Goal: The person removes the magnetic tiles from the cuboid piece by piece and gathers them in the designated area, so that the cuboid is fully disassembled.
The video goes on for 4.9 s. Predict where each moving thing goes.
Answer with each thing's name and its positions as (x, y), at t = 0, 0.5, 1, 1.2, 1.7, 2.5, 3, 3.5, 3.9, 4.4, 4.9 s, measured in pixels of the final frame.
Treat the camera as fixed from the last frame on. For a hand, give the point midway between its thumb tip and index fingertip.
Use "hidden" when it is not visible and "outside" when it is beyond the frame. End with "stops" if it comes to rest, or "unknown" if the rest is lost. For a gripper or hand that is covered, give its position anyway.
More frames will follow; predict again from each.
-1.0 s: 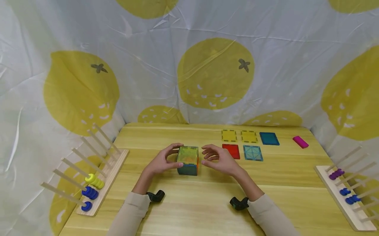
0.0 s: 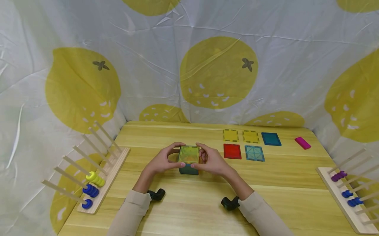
yellow magnetic tile: (189, 155) (191, 155) (208, 150) (221, 148) (252, 150) (277, 156) stops
right hand: (189, 154) (189, 157) (206, 151) (220, 149) (250, 151) (277, 157) (278, 158) (279, 156) (277, 150) (250, 147) (222, 154)

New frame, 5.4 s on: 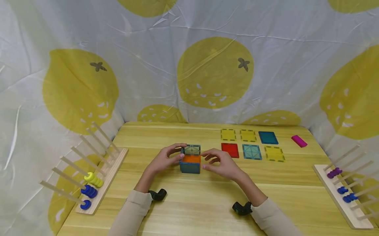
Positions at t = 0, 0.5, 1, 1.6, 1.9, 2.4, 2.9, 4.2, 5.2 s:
dark teal magnetic tile: (190, 168) (189, 168) (189, 167) (189, 168) (192, 168) (207, 169) (221, 165) (232, 169) (232, 170)
left hand: (181, 151) (181, 152) (181, 151) (181, 152) (182, 152) (181, 158) stops
right hand: (198, 162) (189, 165) (183, 166) (184, 167) (191, 167) (203, 161) (220, 160) (233, 165) (232, 160)

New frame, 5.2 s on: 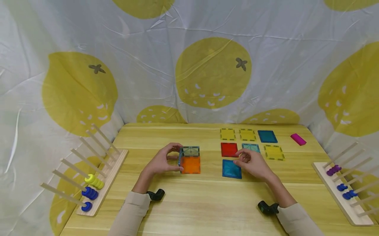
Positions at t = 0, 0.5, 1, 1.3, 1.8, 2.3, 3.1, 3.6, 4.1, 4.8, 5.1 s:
light blue patterned magnetic tile: (191, 151) (191, 151) (191, 151) (191, 151) (192, 151) (192, 151) (211, 148) (234, 152) (251, 159) (257, 168) (257, 170)
right hand: (231, 160) (213, 154) (192, 152) (188, 152) (183, 150) (185, 148) (210, 143) (235, 147) (253, 153) (258, 161) (257, 165)

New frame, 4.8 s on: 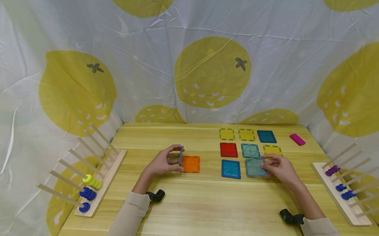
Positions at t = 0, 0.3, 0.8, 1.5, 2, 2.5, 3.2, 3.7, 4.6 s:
orange magnetic tile: (191, 164) (191, 164) (191, 164) (191, 164) (191, 164) (191, 164) (191, 164) (192, 164) (203, 162)
right hand: (258, 162) (257, 165) (257, 167) (240, 157) (213, 155) (195, 161) (187, 164) (186, 166) (197, 162)

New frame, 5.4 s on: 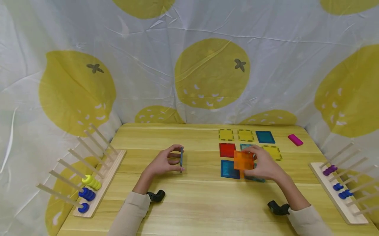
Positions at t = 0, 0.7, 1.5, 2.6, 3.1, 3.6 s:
orange magnetic tile: (243, 160) (275, 167) (279, 172) stops
light blue patterned magnetic tile: (182, 159) (182, 159) (182, 159) (194, 156) (215, 174) (228, 191)
left hand: (179, 159) (179, 158) (180, 158) (193, 157) (216, 175) (228, 193)
right hand: (239, 162) (269, 169) (274, 174) stops

